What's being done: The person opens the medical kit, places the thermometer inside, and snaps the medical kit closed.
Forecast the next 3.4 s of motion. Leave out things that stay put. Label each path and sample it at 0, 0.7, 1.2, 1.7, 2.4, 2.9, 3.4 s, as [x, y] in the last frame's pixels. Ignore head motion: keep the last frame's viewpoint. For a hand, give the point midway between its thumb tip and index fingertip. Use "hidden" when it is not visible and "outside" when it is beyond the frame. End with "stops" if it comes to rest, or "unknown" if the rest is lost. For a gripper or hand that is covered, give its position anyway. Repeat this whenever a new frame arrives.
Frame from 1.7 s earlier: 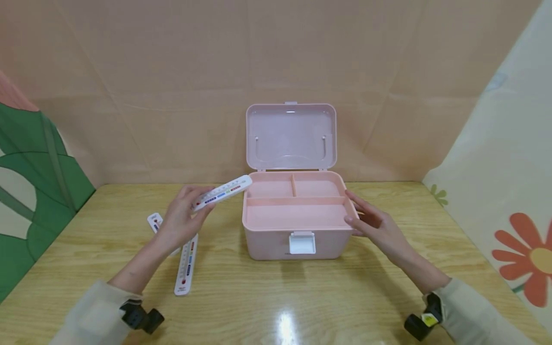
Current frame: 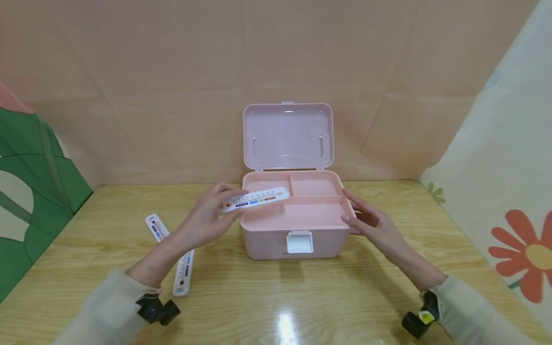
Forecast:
white thermometer: [254, 199] [271, 200] [279, 204] [286, 210] [292, 214] [294, 217] [297, 219]
left hand: [255, 203] [273, 203] [280, 206] [286, 211] [293, 214] [294, 218] [295, 221]

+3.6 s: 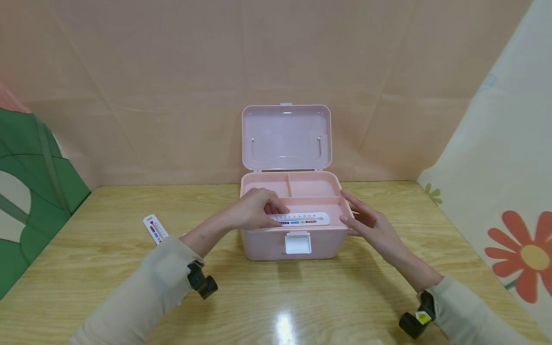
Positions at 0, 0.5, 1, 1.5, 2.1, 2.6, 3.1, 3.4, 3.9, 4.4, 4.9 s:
left hand: [294, 221] [294, 212] [280, 211] [257, 209] [237, 218] [218, 234] [205, 241] [202, 247] [200, 256] stops

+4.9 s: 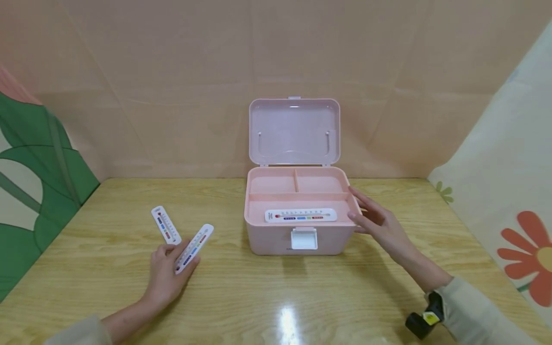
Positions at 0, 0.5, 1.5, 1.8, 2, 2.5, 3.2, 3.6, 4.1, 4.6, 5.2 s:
white thermometer: [192, 252] [190, 251] [194, 247] [194, 239] [195, 235] [195, 224] [194, 200] [194, 196] [207, 196] [223, 200] [240, 200]
left hand: [203, 250] [200, 254] [202, 250] [202, 243] [203, 238] [204, 228] [202, 205] [202, 200] [213, 199] [226, 204] [243, 203]

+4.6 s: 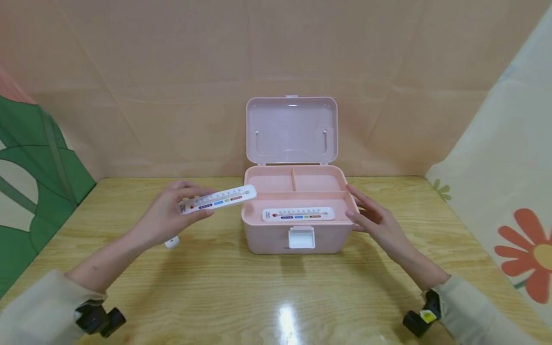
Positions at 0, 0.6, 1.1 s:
white thermometer: [218, 199] [236, 200] [246, 200]
left hand: [223, 204] [240, 202] [248, 202]

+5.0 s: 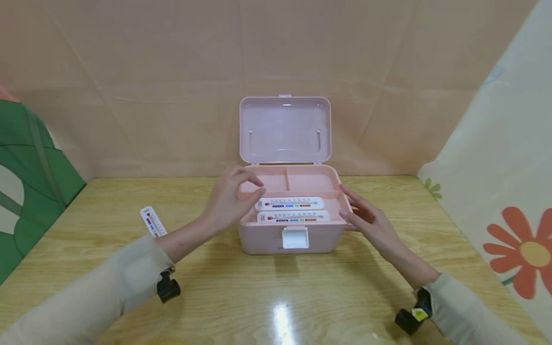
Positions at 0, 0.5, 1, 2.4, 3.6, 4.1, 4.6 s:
left hand: [272, 190] [248, 188] [222, 192] [174, 211] [170, 231] stops

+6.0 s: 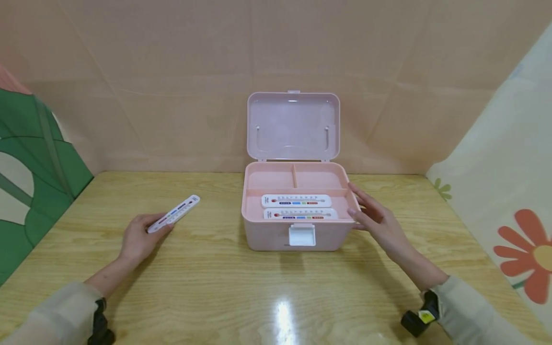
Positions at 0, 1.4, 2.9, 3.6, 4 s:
white thermometer: [173, 215] [181, 195] [209, 190] [246, 193] [261, 194]
left hand: [177, 220] [185, 199] [211, 195] [245, 198] [260, 200]

